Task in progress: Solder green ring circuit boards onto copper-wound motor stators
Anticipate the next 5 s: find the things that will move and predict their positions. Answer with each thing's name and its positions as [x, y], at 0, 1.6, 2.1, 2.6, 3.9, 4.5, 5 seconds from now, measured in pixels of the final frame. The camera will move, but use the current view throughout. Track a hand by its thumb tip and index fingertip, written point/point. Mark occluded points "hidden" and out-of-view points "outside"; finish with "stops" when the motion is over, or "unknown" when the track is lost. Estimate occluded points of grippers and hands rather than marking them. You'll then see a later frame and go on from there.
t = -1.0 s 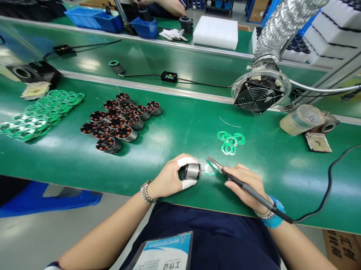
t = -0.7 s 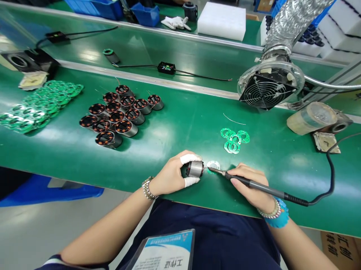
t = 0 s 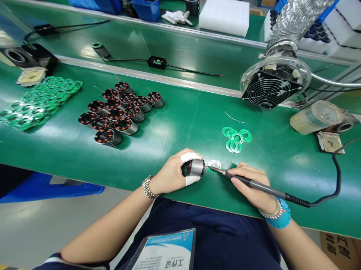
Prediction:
soldering iron: [252, 184] hidden hidden [247, 175] [218, 179] [235, 166] [222, 172]
copper-wound motor stator: [196, 167] hidden hidden [200, 171] [198, 175] stops
green ring circuit board: [214, 166] hidden hidden hidden [199, 175] [210, 166] [201, 172]

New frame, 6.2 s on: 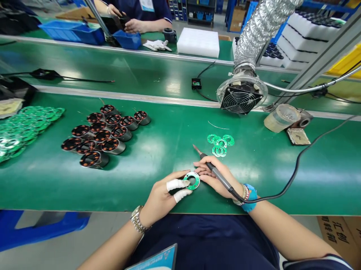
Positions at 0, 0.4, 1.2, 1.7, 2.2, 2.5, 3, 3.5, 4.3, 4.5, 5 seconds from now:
soldering iron: [218, 175] [218, 174] [212, 184] [212, 184] [212, 184] [212, 185] [212, 187] [200, 188] [227, 195] stops
left hand: [189, 191]/[191, 184] [190, 191]/[192, 185] [180, 181]/[186, 179] [176, 180]/[180, 180] [178, 183]/[183, 182] [178, 184]/[185, 178] [189, 184]/[186, 183] [187, 183]/[187, 181] [185, 181]/[185, 181] stops
right hand: [198, 177]/[199, 164] [199, 176]/[199, 163] [197, 188]/[192, 174] [197, 188]/[193, 174] [197, 188]/[193, 174] [197, 188]/[193, 174] [197, 189]/[194, 175] [191, 180]/[180, 178] [211, 190]/[200, 189] stops

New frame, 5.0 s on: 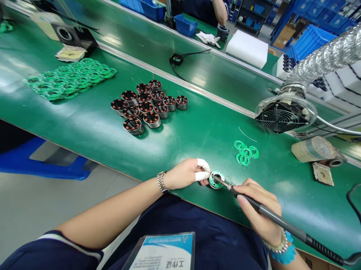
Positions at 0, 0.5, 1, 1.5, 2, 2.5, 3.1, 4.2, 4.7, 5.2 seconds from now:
soldering iron: [261, 208] [237, 190] [235, 196] [239, 197] [227, 197] [263, 212] [265, 212] [236, 194] [236, 200] [237, 205]
left hand: [212, 177]/[210, 177] [213, 177]/[210, 176] [214, 182]/[212, 178] [214, 181]/[215, 184] [215, 181]/[211, 182] [214, 182]/[211, 182] [214, 183]/[210, 184] [214, 182]/[211, 181] [215, 188]/[213, 188] [219, 187]/[214, 187]
right hand: [241, 198]/[234, 192] [219, 189]/[218, 175] [218, 190]/[221, 178] [222, 186]/[222, 178] [219, 184]/[213, 179] [241, 199]/[239, 187] [243, 201]/[237, 197] [221, 191]/[220, 179] [219, 192]/[224, 180] [225, 193]/[219, 189]

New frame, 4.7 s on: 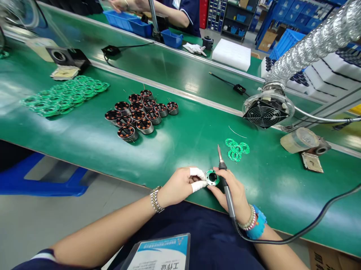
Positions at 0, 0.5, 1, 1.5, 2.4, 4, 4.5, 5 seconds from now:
soldering iron: [228, 192] [227, 195] [252, 208] [253, 210] [329, 167] [221, 174] [222, 174] [225, 179]
copper-wound motor stator: [212, 178] [212, 179] [212, 179] [212, 179] [214, 180] [212, 172] [217, 172] [214, 176]
green ring circuit board: [213, 177] [212, 176] [212, 178] [212, 177] [214, 179] [213, 171] [218, 171] [214, 174]
right hand: [212, 187]/[215, 175] [216, 186]/[209, 183] [233, 199]/[230, 188] [234, 202]/[226, 197] [322, 152]/[322, 149] [207, 178]/[215, 166] [208, 178]/[215, 165] [211, 182]/[216, 168]

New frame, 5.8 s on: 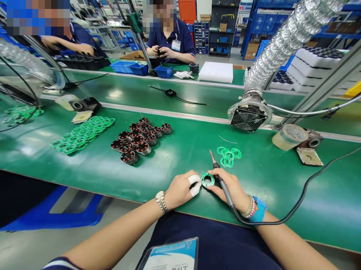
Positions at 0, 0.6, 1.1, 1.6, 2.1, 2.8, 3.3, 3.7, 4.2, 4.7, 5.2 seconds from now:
left hand: [200, 184]/[201, 186] [207, 181]/[201, 184] [199, 181]/[200, 183] [197, 183]/[197, 186] [196, 183]/[196, 187] [201, 180]/[197, 181] [198, 181]/[198, 182] [201, 181]/[197, 182] [204, 180]/[202, 173] [198, 182]/[199, 184] [198, 182]/[200, 180]

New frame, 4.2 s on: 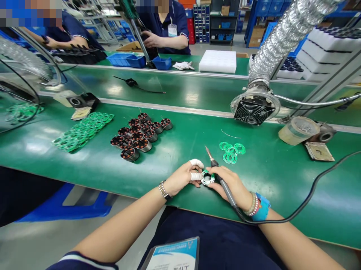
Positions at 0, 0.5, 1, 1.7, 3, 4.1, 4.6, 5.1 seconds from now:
soldering iron: [224, 184] [227, 190] [226, 188] [227, 188] [251, 169] [242, 165] hidden hidden
copper-wound motor stator: [208, 178] [209, 181] [209, 181] [209, 181] [208, 171] [194, 99] stops
green ring circuit board: [208, 177] [210, 180] [209, 179] [210, 179] [211, 169] [192, 95] stops
copper-wound motor stator: [166, 124] [166, 124] [166, 124] [166, 124] [166, 124] [167, 122] [205, 175] [209, 192]
left hand: [207, 178]/[204, 170] [201, 180]/[202, 181] [200, 180]/[203, 177] [202, 178]/[202, 179] [213, 179]/[214, 164] [174, 128]/[171, 122] [214, 190]/[210, 173] [216, 200]/[213, 184]
right hand: [210, 184]/[207, 171] [212, 188]/[209, 174] [211, 187]/[209, 174] [211, 187]/[209, 175] [240, 162]/[238, 153] [233, 162]/[229, 155] unknown

